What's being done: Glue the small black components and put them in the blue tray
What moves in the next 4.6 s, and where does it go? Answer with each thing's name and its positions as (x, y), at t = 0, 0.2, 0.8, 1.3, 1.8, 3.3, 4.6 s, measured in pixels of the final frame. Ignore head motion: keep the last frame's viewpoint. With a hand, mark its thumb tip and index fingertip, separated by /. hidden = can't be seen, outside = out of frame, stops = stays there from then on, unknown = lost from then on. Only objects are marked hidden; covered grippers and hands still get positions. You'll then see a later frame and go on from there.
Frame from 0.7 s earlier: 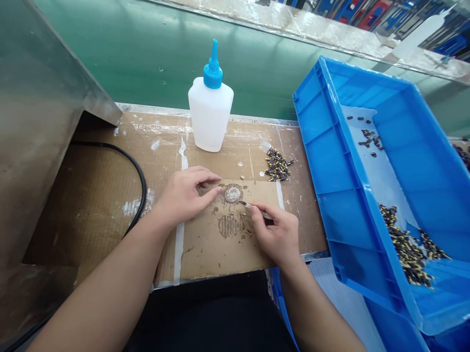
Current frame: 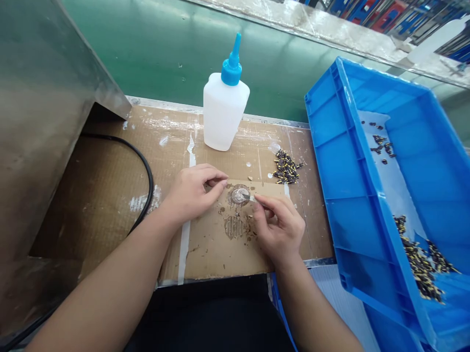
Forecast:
small scraper tool with pale handle: (261, 203) (262, 203) (270, 205) (271, 204) (266, 203) stops

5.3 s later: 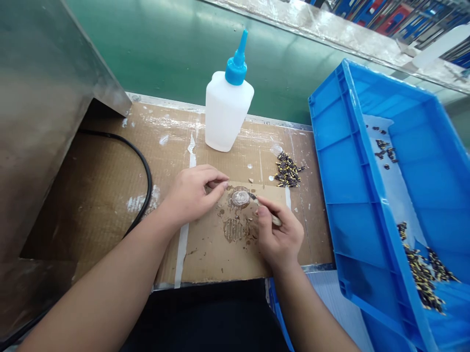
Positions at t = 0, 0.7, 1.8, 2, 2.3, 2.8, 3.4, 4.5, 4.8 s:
small scraper tool with pale handle: (263, 205) (261, 176) (260, 178) (257, 180) (258, 180) (259, 181) (264, 181) stops
right hand: (260, 209)/(256, 200) (253, 178)/(250, 180) (252, 179)/(249, 184) (249, 181)/(247, 186) (250, 184)/(248, 189) (250, 182)/(248, 187) (254, 183)/(252, 187) (257, 184)/(255, 188) (259, 182)/(256, 184)

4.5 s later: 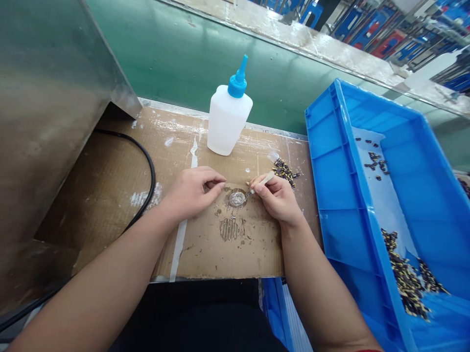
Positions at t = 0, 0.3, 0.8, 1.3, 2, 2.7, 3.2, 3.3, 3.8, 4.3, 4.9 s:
small scraper tool with pale handle: (261, 183) (261, 184) (262, 225) (240, 244) (262, 214) (250, 223) (249, 220) (255, 220) (250, 221) stops
right hand: (253, 185)/(251, 190) (254, 183)/(252, 186) (256, 225)/(251, 217) (239, 245)/(232, 237) (256, 212)/(251, 202) (246, 220)/(239, 210) (250, 218)/(242, 209) (251, 218)/(245, 212) (247, 219)/(240, 211) stops

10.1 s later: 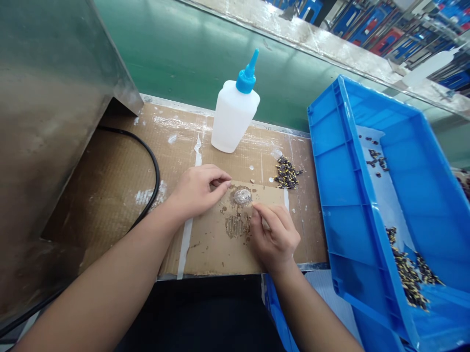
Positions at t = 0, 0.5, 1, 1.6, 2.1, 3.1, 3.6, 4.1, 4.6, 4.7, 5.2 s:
small scraper tool with pale handle: (260, 216) (259, 216) (259, 216) (259, 221) (260, 218) (258, 217) (261, 220) (263, 212) (263, 214) (263, 211) (268, 208)
right hand: (256, 213)/(251, 206) (255, 213)/(250, 207) (256, 213)/(249, 208) (255, 214)/(250, 212) (256, 213)/(250, 208) (255, 212)/(249, 207) (257, 214)/(251, 209) (260, 212)/(256, 205) (259, 210)/(254, 204) (260, 210)/(254, 204) (263, 206)/(259, 202)

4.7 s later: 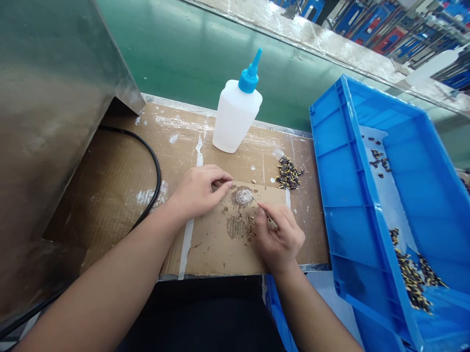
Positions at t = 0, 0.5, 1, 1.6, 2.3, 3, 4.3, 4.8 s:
small scraper tool with pale handle: (265, 212) (269, 209) (264, 216) (261, 227) (254, 248) (268, 243) (260, 201) (254, 202)
right hand: (262, 211)/(256, 205) (265, 207)/(260, 202) (261, 214)/(256, 211) (259, 229)/(251, 223) (252, 246)/(245, 236) (264, 242)/(257, 234) (262, 203)/(254, 199) (257, 204)/(251, 192)

